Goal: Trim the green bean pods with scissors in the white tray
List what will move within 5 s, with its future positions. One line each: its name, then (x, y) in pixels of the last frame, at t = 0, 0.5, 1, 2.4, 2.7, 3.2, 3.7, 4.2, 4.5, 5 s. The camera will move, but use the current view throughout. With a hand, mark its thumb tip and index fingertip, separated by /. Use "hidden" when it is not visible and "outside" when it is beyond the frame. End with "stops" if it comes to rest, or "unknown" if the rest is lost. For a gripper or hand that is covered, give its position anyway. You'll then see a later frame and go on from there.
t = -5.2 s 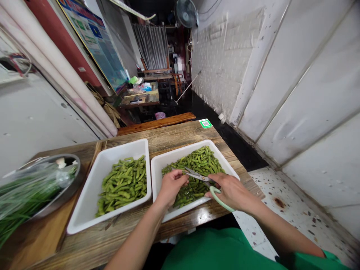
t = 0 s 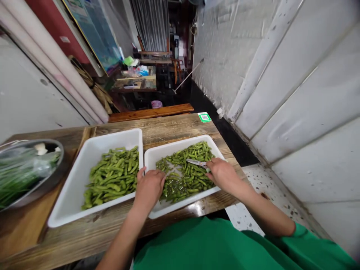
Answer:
scissors with pale green handles: (206, 166) (204, 162) (230, 171) (194, 186) (198, 187) (198, 188) (197, 186) (198, 190) (207, 181) (209, 176)
handful of green bean pods: hidden hidden (185, 154) (173, 178) (173, 178) (174, 176) (175, 178) (177, 186) (171, 176) (180, 162)
left hand: (165, 177)/(167, 177) (178, 160)/(182, 162) (189, 158)/(190, 155) (182, 178)/(183, 180) (182, 179)/(181, 176) (179, 175)/(182, 175) (184, 177)/(187, 175) (185, 183)/(186, 190) (179, 177)/(180, 176) (185, 164)/(185, 164)
right hand: (207, 173)/(208, 169) (216, 168)/(208, 157) (227, 170)/(208, 163) (197, 193)/(198, 183) (201, 190)/(201, 181) (199, 192)/(197, 175) (197, 192)/(196, 176) (198, 197)/(200, 189) (206, 185)/(206, 176) (205, 179)/(206, 164)

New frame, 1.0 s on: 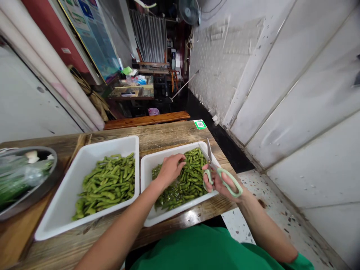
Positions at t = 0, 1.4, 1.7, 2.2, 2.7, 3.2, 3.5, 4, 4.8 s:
scissors with pale green handles: (215, 170) (190, 188) (193, 189) (194, 190) (192, 189) (193, 193) (201, 184) (203, 178) (194, 176)
handful of green bean pods: (182, 160) (171, 184) (170, 184) (171, 183) (173, 184) (174, 192) (168, 183) (177, 169) (169, 170)
left hand: (186, 164)/(187, 162) (179, 184)/(180, 186) (179, 185)/(179, 182) (177, 181)/(179, 181) (181, 183)/(184, 181) (182, 188)/(183, 196) (176, 184)/(177, 182) (182, 171)/(182, 171) (174, 170)/(173, 166)
right hand: (221, 174)/(204, 169) (193, 199)/(195, 188) (198, 196)/(198, 187) (195, 198)/(194, 181) (194, 198)/(192, 182) (195, 203)/(197, 195) (203, 191)/(202, 182) (202, 185)/(203, 170) (191, 184)/(190, 170)

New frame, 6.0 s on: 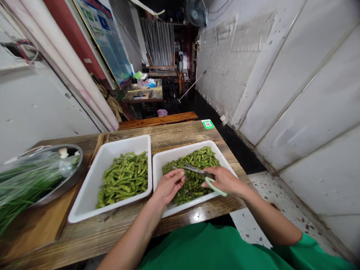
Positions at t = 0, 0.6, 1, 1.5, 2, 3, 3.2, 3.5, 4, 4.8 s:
scissors with pale green handles: (206, 176) (203, 179) (205, 181) (213, 168) (210, 170) (207, 170) (205, 173) (201, 175) (201, 177) (206, 183)
handful of green bean pods: (178, 178) (178, 175) (180, 180) (177, 165) (182, 162) (172, 168) (172, 168) (173, 169) (175, 170) (178, 180)
left hand: (183, 174)/(182, 171) (186, 175)/(184, 171) (186, 178)/(184, 177) (185, 162)/(183, 161) (189, 163)/(187, 164) (180, 167)/(182, 164) (181, 167)/(181, 165) (182, 168)/(181, 167) (184, 167)/(183, 172) (186, 176)/(186, 183)
right hand: (204, 186)/(203, 175) (202, 190)/(200, 175) (204, 191)/(202, 182) (210, 177)/(210, 164) (209, 180)/(210, 166) (205, 180)/(205, 168) (203, 184)/(202, 170) (199, 185)/(200, 177) (200, 187)/(197, 181) (207, 194)/(211, 192)

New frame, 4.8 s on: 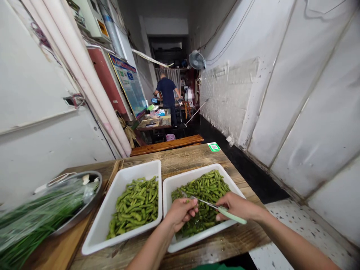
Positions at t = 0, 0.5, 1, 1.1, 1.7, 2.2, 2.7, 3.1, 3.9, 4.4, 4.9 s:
scissors with pale green handles: (218, 208) (227, 191) (225, 190) (225, 191) (226, 193) (221, 194) (217, 198) (218, 205) (214, 200) (214, 201) (218, 206)
handful of green bean pods: (190, 205) (188, 187) hidden hidden hidden (193, 184) (192, 189) (191, 204) (188, 200) (192, 201) (196, 205)
left hand: (198, 200)/(198, 209) (192, 178)/(191, 184) (205, 184)/(202, 185) (204, 185)/(201, 186) (203, 188)/(200, 188) (203, 184)/(199, 184) (202, 188)/(200, 187) (201, 200)/(199, 201) (192, 191)/(191, 191) (195, 191)/(195, 192) (199, 198)/(198, 198)
right hand: (219, 220)/(224, 219) (225, 201)/(222, 192) (223, 200)/(222, 191) (224, 199)/(223, 191) (225, 202)/(224, 191) (220, 204)/(219, 192) (217, 208)/(216, 203) (218, 218)/(223, 215) (214, 216)/(212, 196) (213, 215)/(214, 201) (217, 217)/(222, 211)

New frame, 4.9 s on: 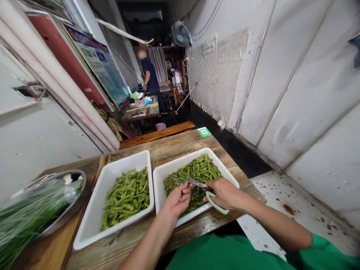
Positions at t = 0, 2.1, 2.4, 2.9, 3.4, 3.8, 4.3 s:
scissors with pale green handles: (206, 188) (209, 177) (211, 178) (209, 175) (214, 171) (213, 174) (211, 174)
left hand: (188, 184)/(187, 183) (183, 189)/(189, 192) (187, 192)/(188, 198) (190, 184)/(189, 190) unknown
right hand: (205, 199)/(210, 192) (209, 184)/(209, 175) (208, 183)/(208, 175) (209, 182)/(210, 177) (211, 178)/(213, 170) stops

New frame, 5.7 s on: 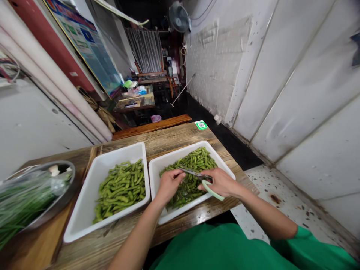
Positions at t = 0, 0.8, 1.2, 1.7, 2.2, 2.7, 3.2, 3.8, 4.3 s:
scissors with pale green handles: (202, 178) (205, 175) (202, 178) (202, 178) (208, 183) (211, 172) (209, 169) (205, 177) (209, 183)
handful of green bean pods: (178, 176) (174, 174) (178, 177) (180, 177) (182, 185) (171, 163) (179, 159) (178, 175) (183, 189)
left hand: (186, 174)/(187, 178) (175, 170)/(174, 168) (181, 172)/(180, 170) (182, 174)/(180, 172) (185, 180)/(183, 180) (176, 163)/(176, 162) (183, 162)/(183, 158) (189, 173)/(187, 175) (188, 183)/(187, 184)
right hand: (201, 189)/(202, 181) (203, 188)/(203, 176) (199, 189)/(202, 182) (200, 189)/(201, 183) (207, 193)/(212, 189) (210, 182)/(210, 174) (207, 179)/(208, 170) (203, 189)/(205, 181) (210, 195)/(214, 189)

